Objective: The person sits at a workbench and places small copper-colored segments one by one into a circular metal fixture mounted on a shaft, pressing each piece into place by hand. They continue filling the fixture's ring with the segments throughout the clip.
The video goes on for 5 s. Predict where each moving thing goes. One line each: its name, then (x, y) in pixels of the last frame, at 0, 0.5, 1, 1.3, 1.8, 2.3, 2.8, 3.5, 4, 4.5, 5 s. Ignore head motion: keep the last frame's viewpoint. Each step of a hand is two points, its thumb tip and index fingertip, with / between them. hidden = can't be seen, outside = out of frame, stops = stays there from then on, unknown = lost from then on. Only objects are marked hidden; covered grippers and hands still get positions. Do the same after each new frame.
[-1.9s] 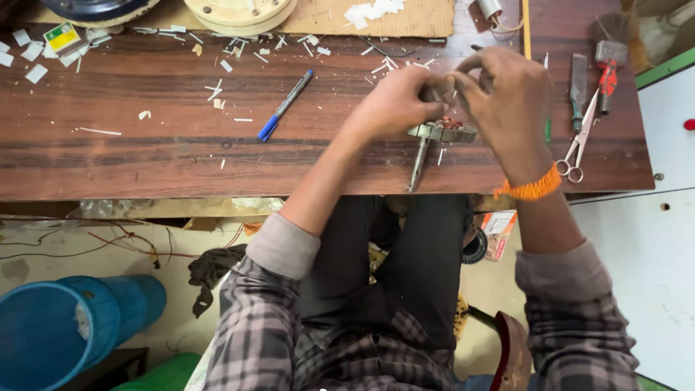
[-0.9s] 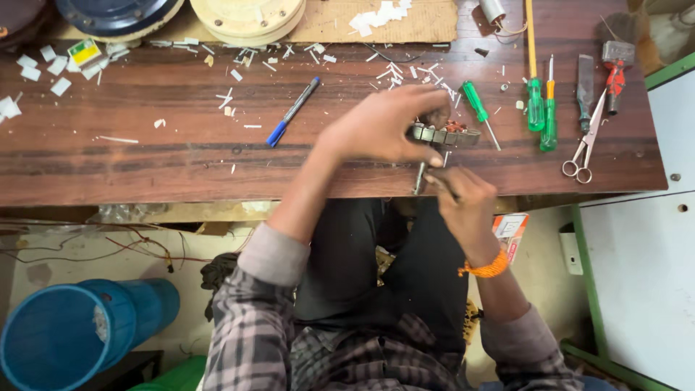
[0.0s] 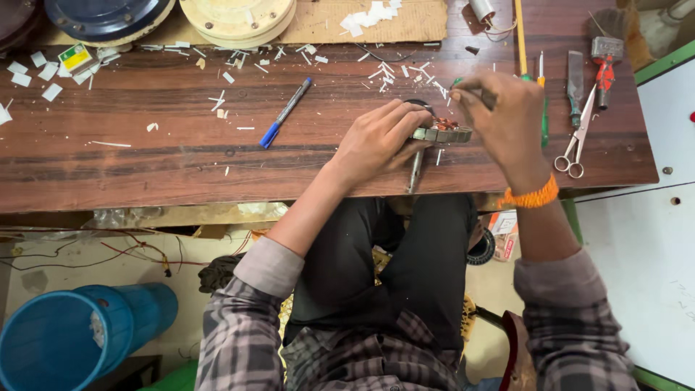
metal stator ring with copper coils on a shaft: (428, 135) (426, 132) (424, 132) (423, 133) (425, 133) (432, 134) (431, 134) (427, 133) (425, 133) (441, 163) (431, 115)
thin dark metal hand tool: (483, 96) (479, 101) (495, 137) (464, 150) (436, 202) (505, 162) (511, 121) (474, 88) (432, 174) (456, 201) (463, 161)
left hand: (429, 146)/(426, 116) (434, 117)/(439, 105) (422, 123)/(432, 113) (421, 125)/(432, 115) (423, 154)/(442, 115) (427, 144)/(430, 122) (425, 144)/(428, 124) (430, 111)/(438, 100) (420, 123)/(430, 113) (442, 196)/(461, 152) (428, 125)/(454, 91)
right hand: (453, 89)/(460, 83) (449, 99)/(456, 89) (461, 131)/(472, 113) (440, 144)/(443, 135) (433, 188)/(426, 174) (474, 153)/(474, 145) (481, 125)/(480, 117) (440, 87)/(451, 79) (416, 170)/(420, 164) (440, 194)/(449, 193) (450, 154)/(452, 146)

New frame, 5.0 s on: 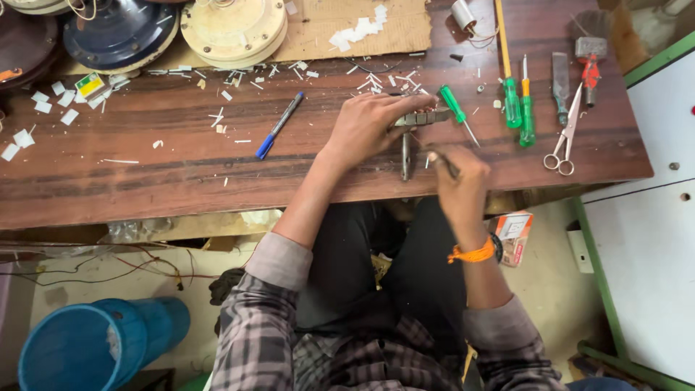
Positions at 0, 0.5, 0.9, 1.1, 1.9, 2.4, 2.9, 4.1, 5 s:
thin dark metal hand tool: (445, 162) (479, 139) (471, 121) (462, 100) (448, 83) (410, 167) (478, 162) (447, 90) (447, 174)
left hand: (410, 129)/(431, 96) (406, 129)/(411, 98) (406, 128)/(406, 109) (404, 130)/(405, 111) (407, 105)/(412, 97) (401, 112)/(409, 102) (408, 134)/(405, 111) (408, 113)/(415, 103) (413, 144)/(417, 106)
right hand: (433, 156)/(434, 148) (453, 133)/(453, 125) (439, 115)/(443, 108) (436, 97)/(438, 92) (416, 83)/(425, 77) (394, 164)/(395, 161) (457, 155)/(456, 150) (413, 95)/(425, 89) (428, 167)/(434, 164)

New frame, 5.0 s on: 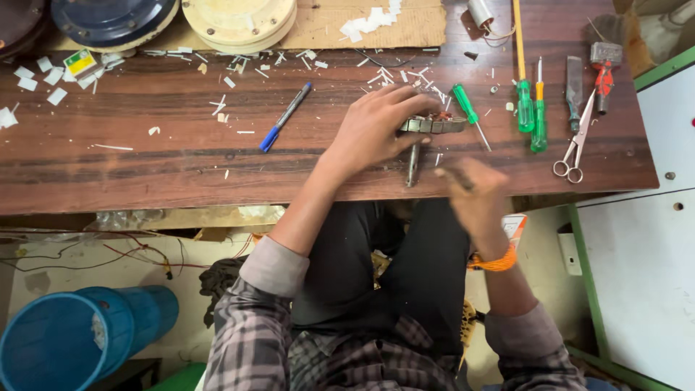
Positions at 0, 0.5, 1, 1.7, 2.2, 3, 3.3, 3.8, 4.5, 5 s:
thin dark metal hand tool: (459, 177) (497, 128) (494, 122) (482, 116) (489, 109) (466, 77) (442, 71) (451, 121) (445, 162) (486, 163)
left hand: (429, 146)/(437, 106) (422, 135)/(420, 114) (421, 140)/(421, 112) (420, 137)/(422, 116) (423, 135)/(422, 115) (423, 136)/(422, 114) (430, 105)/(415, 75) (416, 114)/(426, 103) (414, 114)/(425, 106) (433, 137)/(433, 111)
right hand: (441, 169)/(447, 166) (469, 118)/(473, 111) (463, 117)/(463, 111) (451, 114)/(455, 103) (455, 113)/(461, 104) (434, 81)/(443, 74) (427, 76)/(441, 73) (421, 127)/(430, 117) (422, 155)/(425, 151) (466, 154)/(464, 143)

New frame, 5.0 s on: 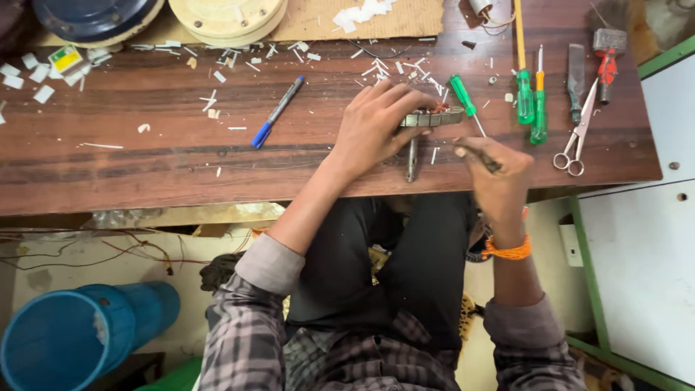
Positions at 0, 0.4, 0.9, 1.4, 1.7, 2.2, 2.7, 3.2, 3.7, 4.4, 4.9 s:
thin dark metal hand tool: (483, 157) (478, 123) (455, 80) (455, 115) (450, 144) (439, 172) (492, 140) (479, 78) (452, 66) (438, 159) (491, 154)
left hand: (428, 132)/(428, 104) (418, 128)/(418, 106) (427, 102)/(416, 84) (411, 108)/(424, 96) (414, 108)/(423, 94) (417, 144)/(424, 101) (418, 131)/(416, 110) (415, 132)/(417, 109) (425, 94)/(423, 80) (410, 107)/(418, 96) (424, 130)/(422, 104)
right hand: (463, 148)/(460, 137) (452, 114)/(452, 107) (421, 83)/(436, 74) (423, 119)/(431, 111) (422, 132)/(419, 128) (425, 166)/(424, 160) (461, 133)/(464, 126) (449, 75)/(454, 70) (423, 70)/(436, 64) (417, 156)/(427, 147) (464, 147)/(464, 139)

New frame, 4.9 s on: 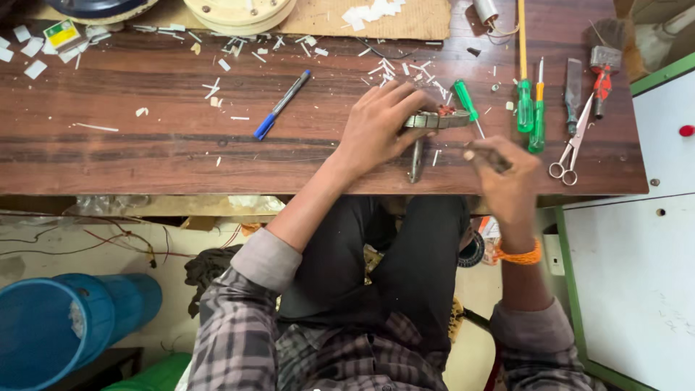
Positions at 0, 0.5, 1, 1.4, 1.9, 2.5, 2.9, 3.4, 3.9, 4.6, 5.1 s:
thin dark metal hand tool: (494, 159) (492, 97) (463, 74) (458, 126) (450, 172) (496, 127) (495, 117) (486, 118) (482, 109) (485, 116) (485, 87)
left hand: (431, 131)/(432, 105) (426, 130)/(422, 110) (435, 97)/(429, 76) (416, 108)/(428, 96) (431, 141)/(441, 92) (426, 134)/(430, 111) (426, 133)/(426, 111) (423, 132)/(423, 111) stops
right hand: (468, 150)/(468, 142) (466, 90)/(467, 85) (429, 77)/(445, 68) (427, 123)/(438, 116) (430, 164)/(436, 159) (469, 118)/(472, 111) (470, 108)/(466, 104) (451, 114)/(459, 112) (448, 105)/(454, 99) (451, 112)/(460, 107) (459, 87)/(464, 86)

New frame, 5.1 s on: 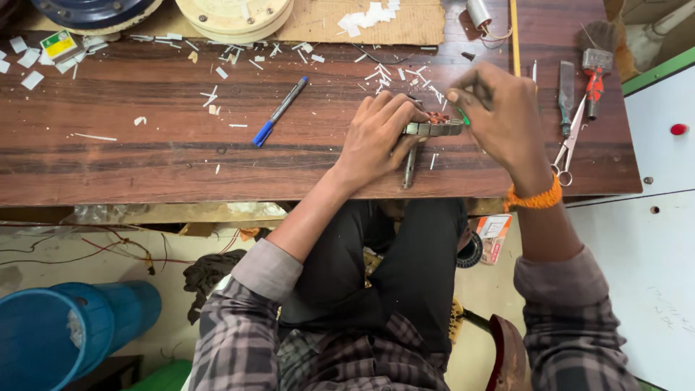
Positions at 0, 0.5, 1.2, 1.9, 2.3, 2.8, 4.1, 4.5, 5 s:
thin dark metal hand tool: (480, 92) (438, 74) (445, 153) (492, 158) (481, 132) (477, 99) (445, 154) (440, 177) (481, 144)
left hand: (418, 139)/(420, 119) (417, 104)/(411, 79) (415, 115)/(423, 106) (424, 138)/(423, 116) (420, 138)/(421, 115) (424, 140)/(420, 115) (416, 119)/(423, 108) (430, 149)/(436, 113) (423, 139)/(429, 117)
right hand: (454, 92)/(460, 91) (423, 80)/(433, 72) (421, 149)/(424, 142) (464, 150)/(467, 143) (451, 122)/(455, 112) (453, 92)/(454, 87) (422, 148)/(428, 141) (431, 173)/(427, 165) (457, 134)/(458, 126)

